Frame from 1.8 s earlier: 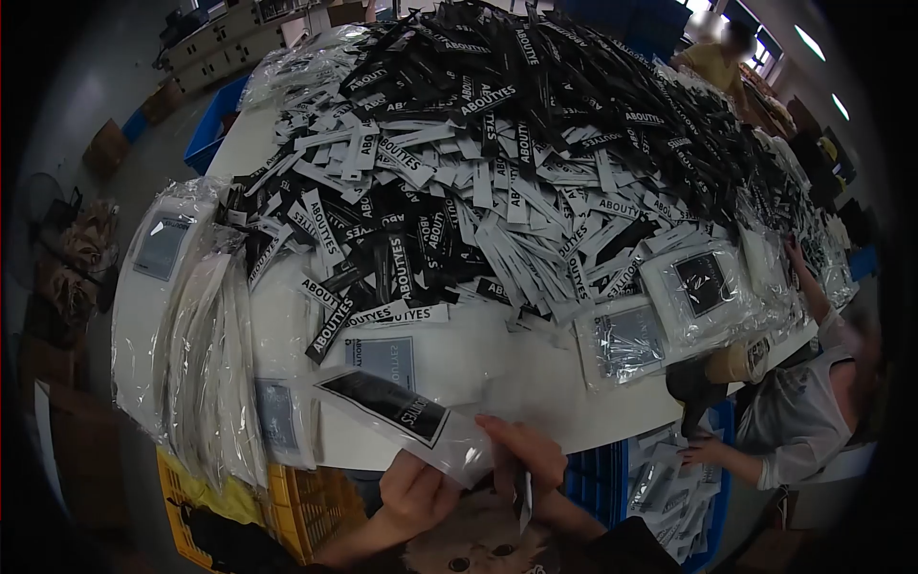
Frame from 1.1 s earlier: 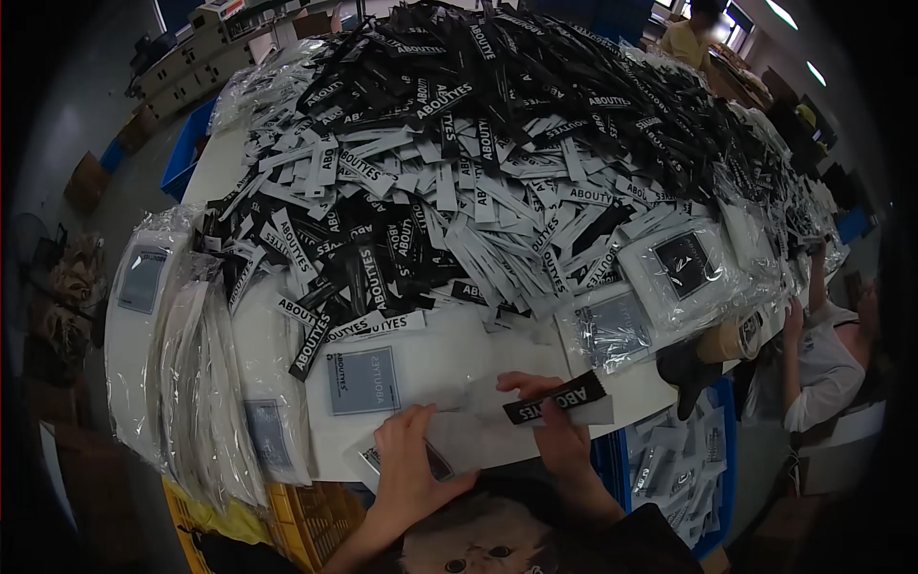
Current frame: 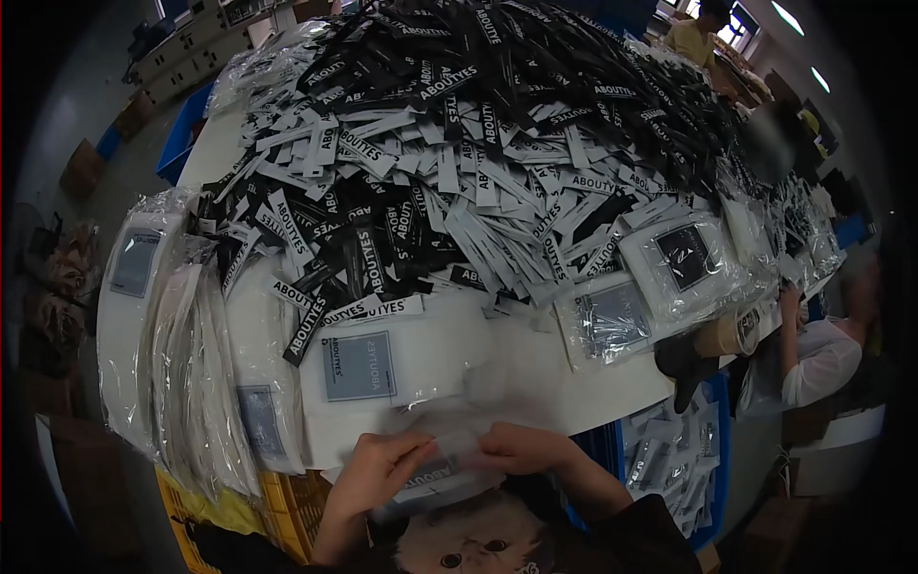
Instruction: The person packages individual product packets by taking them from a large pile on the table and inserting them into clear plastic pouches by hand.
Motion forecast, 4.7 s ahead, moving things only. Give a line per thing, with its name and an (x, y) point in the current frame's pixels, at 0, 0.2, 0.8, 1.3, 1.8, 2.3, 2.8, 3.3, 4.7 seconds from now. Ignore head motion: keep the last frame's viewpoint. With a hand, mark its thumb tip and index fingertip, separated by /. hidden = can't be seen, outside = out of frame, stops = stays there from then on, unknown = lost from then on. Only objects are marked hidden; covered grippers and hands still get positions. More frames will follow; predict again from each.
clear plastic pouch with printed label: (435, 466) (436, 468) (610, 478) hidden hidden hidden hidden hidden hidden
pair of black and white ABOUTYES packets: (435, 472) (431, 488) (613, 484) hidden hidden hidden hidden hidden hidden
clear plastic pouch with printed label: (402, 360) (402, 360) (402, 360) (402, 360) (396, 365) (384, 362) (445, 406) (396, 417) (445, 435)
pair of black and white ABOUTYES packets: hidden hidden hidden hidden (481, 273) (600, 369) (550, 411) (449, 434) (511, 423)
left hand: (427, 452)/(428, 444) (435, 460)/(433, 453) (471, 447)/(473, 424) (433, 409)/(424, 384) (415, 402)/(417, 381) (379, 388)/(375, 367) (455, 448)/(471, 408) (419, 437)/(415, 425) (484, 468)/(450, 392)
right hand: (472, 466)/(470, 462) (458, 458)/(457, 449) (586, 443)/(578, 423) (530, 290)/(530, 271) (462, 273)/(468, 261) (594, 343)/(591, 344) (522, 407)/(523, 417) (434, 462)/(420, 426) (490, 429)/(474, 408)

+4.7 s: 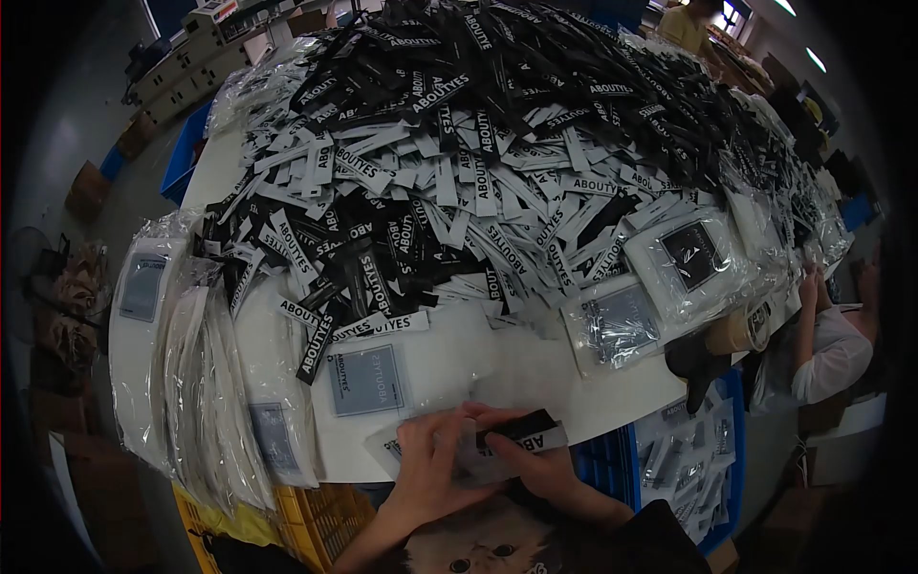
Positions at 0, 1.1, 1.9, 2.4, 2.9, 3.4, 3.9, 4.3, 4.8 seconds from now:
clear plastic pouch with printed label: (453, 448) (473, 443) hidden hidden hidden hidden hidden hidden hidden
pair of black and white ABOUTYES packets: (516, 435) (478, 455) hidden hidden hidden hidden hidden hidden hidden
clear plastic pouch with printed label: (409, 373) (409, 373) (409, 373) (409, 373) (395, 375) (428, 406) (405, 430) (407, 437) (409, 428)
pair of black and white ABOUTYES packets: hidden hidden (318, 344) (350, 319) (618, 398) (589, 427) (452, 467) (465, 470) (477, 446)
left hand: (493, 479)/(454, 407) (482, 462)/(476, 454) (437, 417)/(422, 389) (431, 415)/(417, 393) (392, 402)/(390, 392) (436, 446)/(440, 425) (435, 464)/(431, 443) (433, 455)/(429, 441) (439, 482)/(411, 466)
right hand: (496, 442)/(480, 421) (498, 467)/(498, 455) (326, 350)/(316, 341) (358, 322)/(340, 309) (608, 378)/(609, 380) (553, 419)/(551, 433) (442, 463)/(435, 454) (453, 457)/(438, 418) (457, 457)/(462, 444)

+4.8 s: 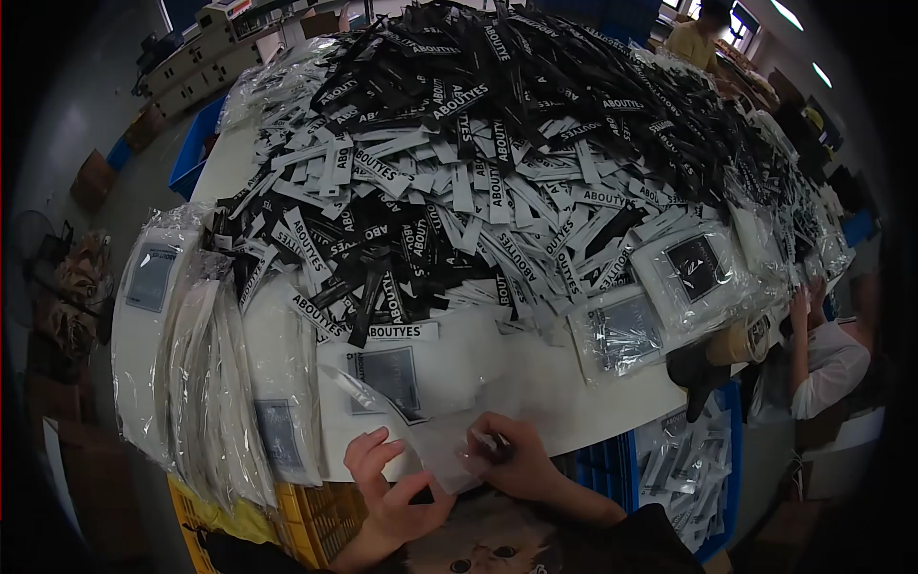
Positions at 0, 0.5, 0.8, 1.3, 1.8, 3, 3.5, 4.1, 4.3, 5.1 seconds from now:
clear plastic pouch with printed label: (419, 428) (460, 439) (451, 449) (454, 467) (463, 463) hidden hidden hidden hidden hidden
pair of black and white ABOUTYES packets: (486, 446) (579, 412) (534, 427) (460, 467) (467, 470) hidden hidden hidden hidden hidden
clear plastic pouch with printed label: (426, 373) (426, 373) (426, 373) (426, 373) (426, 373) (426, 373) (410, 379) (430, 409) (472, 418) (404, 428)
pair of black and white ABOUTYES packets: hidden hidden hidden hidden hidden (498, 250) (584, 347) (608, 419) (517, 426) (459, 459)
left hand: (448, 481)/(423, 464) (484, 475)/(451, 404) (488, 476)/(441, 403) (437, 456)/(438, 450) (453, 463)/(448, 455) (452, 426)/(437, 395) (417, 411)/(412, 395) (416, 437)/(414, 422) (461, 449)/(470, 428) (445, 458)/(445, 442)
right hand: (466, 457)/(471, 444) (580, 398)/(541, 386) (493, 430)/(468, 403) (504, 456)/(482, 443) (484, 471)/(479, 465) (490, 258)/(494, 240) (606, 316)/(591, 335) (588, 405)/(588, 418) (507, 416)/(523, 429) (458, 446)/(450, 415)

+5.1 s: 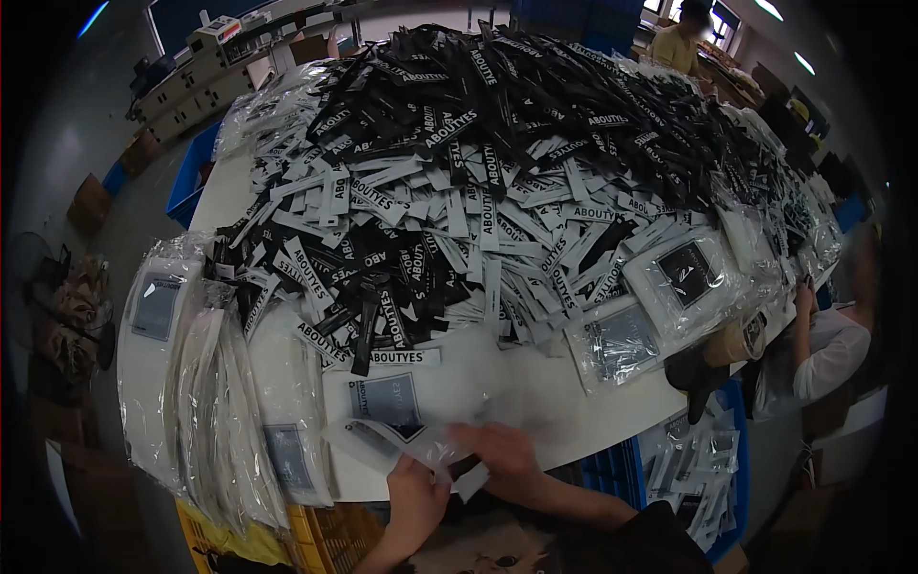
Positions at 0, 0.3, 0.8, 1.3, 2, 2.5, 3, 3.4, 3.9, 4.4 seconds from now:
clear plastic pouch with printed label: (413, 445) (425, 448) (475, 451) (469, 456) (470, 492) (504, 464) hidden hidden hidden hidden
pair of black and white ABOUTYES packets: (466, 474) (505, 479) (554, 444) (512, 435) (461, 515) (494, 479) hidden hidden hidden hidden
clear plastic pouch with printed label: (426, 393) (426, 393) (426, 393) (426, 393) (426, 393) (426, 393) (426, 393) (426, 393) (419, 401) (415, 420)
pair of black and white ABOUTYES packets: hidden hidden hidden hidden hidden hidden hidden hidden (463, 291) (617, 438)
left hand: (453, 473)/(452, 458) (469, 499)/(427, 485) (484, 484)/(447, 416) (496, 479)/(457, 415) (470, 485)/(468, 478) (476, 470)/(471, 459) (462, 441)/(451, 411) (449, 439)/(441, 412) (435, 439)/(432, 411) (424, 447)/(422, 423)
right hand: (465, 461)/(456, 432) (475, 479)/(478, 467) (537, 446)/(531, 440) (496, 438)/(472, 420) (488, 489)/(494, 489) (505, 473)/(505, 462) (619, 422)/(611, 396) (496, 307)/(480, 296) (449, 295)/(435, 284) (597, 417)/(593, 417)

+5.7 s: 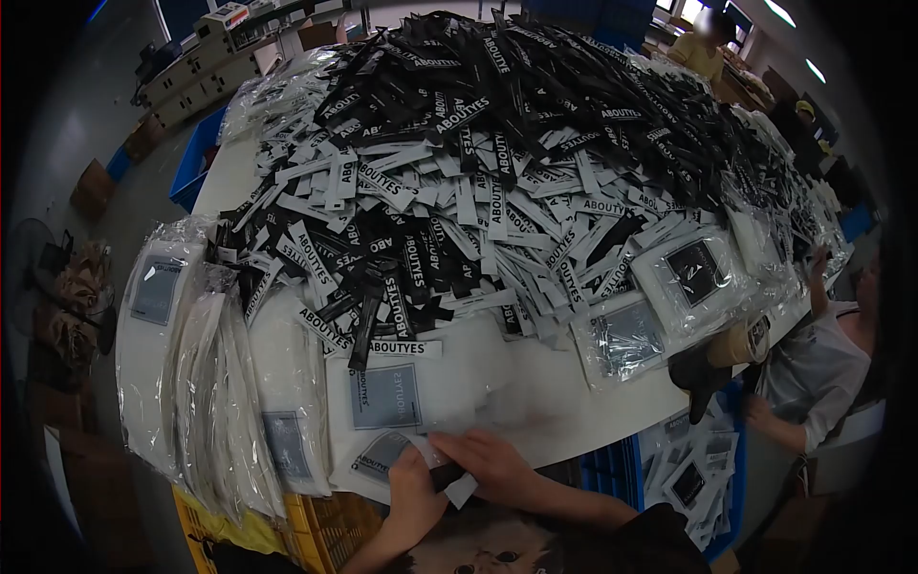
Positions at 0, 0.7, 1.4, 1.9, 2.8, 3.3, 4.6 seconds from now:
clear plastic pouch with printed label: (410, 458) (446, 447) (457, 449) (463, 458) (459, 476) (458, 487) hidden
pair of black and white ABOUTYES packets: (453, 481) (523, 475) (530, 424) (539, 416) (464, 470) (447, 506) hidden
left hand: (457, 472)/(449, 453) (456, 492)/(431, 483) (490, 481)/(450, 410) (491, 480)/(465, 413) (436, 456)/(436, 450) (450, 477)/(444, 471) (458, 433)/(441, 404)
right hand: (454, 478)/(436, 437) (491, 484)/(499, 467) (535, 414)/(504, 407) (532, 407)/(516, 401) (505, 449)/(478, 431) (480, 471)/(476, 472) (419, 292)/(399, 281)

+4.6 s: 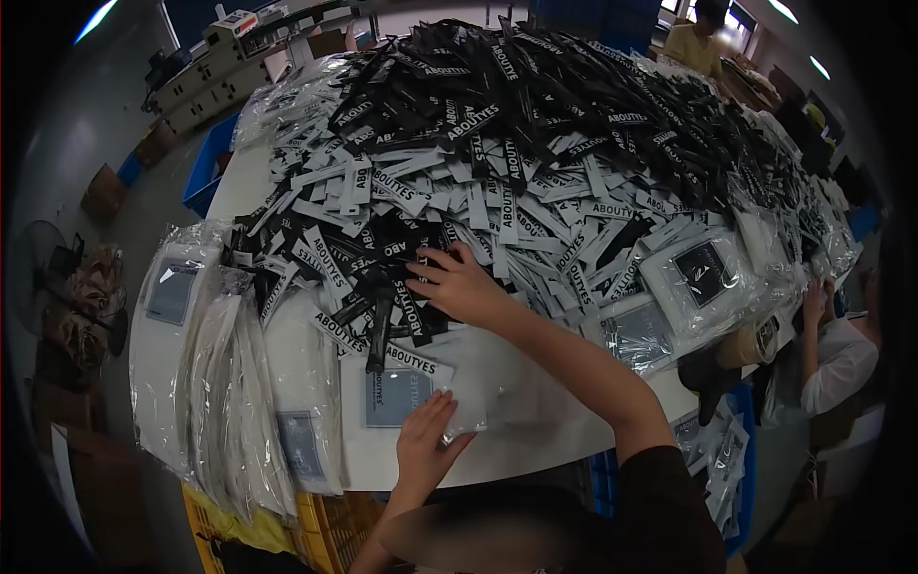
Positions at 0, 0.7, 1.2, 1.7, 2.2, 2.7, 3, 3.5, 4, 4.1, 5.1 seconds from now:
clear plastic pouch with printed label: (439, 392) (439, 392) (400, 391) (465, 419) (454, 446) (431, 450) (441, 430) (476, 450) (471, 459) (470, 458) (473, 472)
pair of black and white ABOUTYES packets: hidden (410, 315) (565, 331) (625, 419) (500, 476) (484, 482) (514, 477) (560, 443) (523, 431) (520, 441) (467, 489)
left hand: (470, 433)/(453, 404) (458, 426)/(450, 403) (401, 417)/(405, 420) (486, 452)/(497, 426) (482, 473)/(480, 456) (471, 465)/(473, 451) (468, 464)/(465, 458) (513, 479)/(480, 418) (513, 483)/(477, 418) (511, 486)/(474, 418) (458, 468)/(453, 467)
right hand: (432, 295)/(412, 284) (410, 338)/(411, 312) (533, 327)/(526, 331) (600, 407)/(599, 412) (481, 473)/(486, 469) (472, 471)/(458, 435) (498, 454)/(502, 421) (519, 462)/(513, 442) (507, 436)/(483, 417) (499, 443)/(476, 422) (495, 470)/(485, 463)

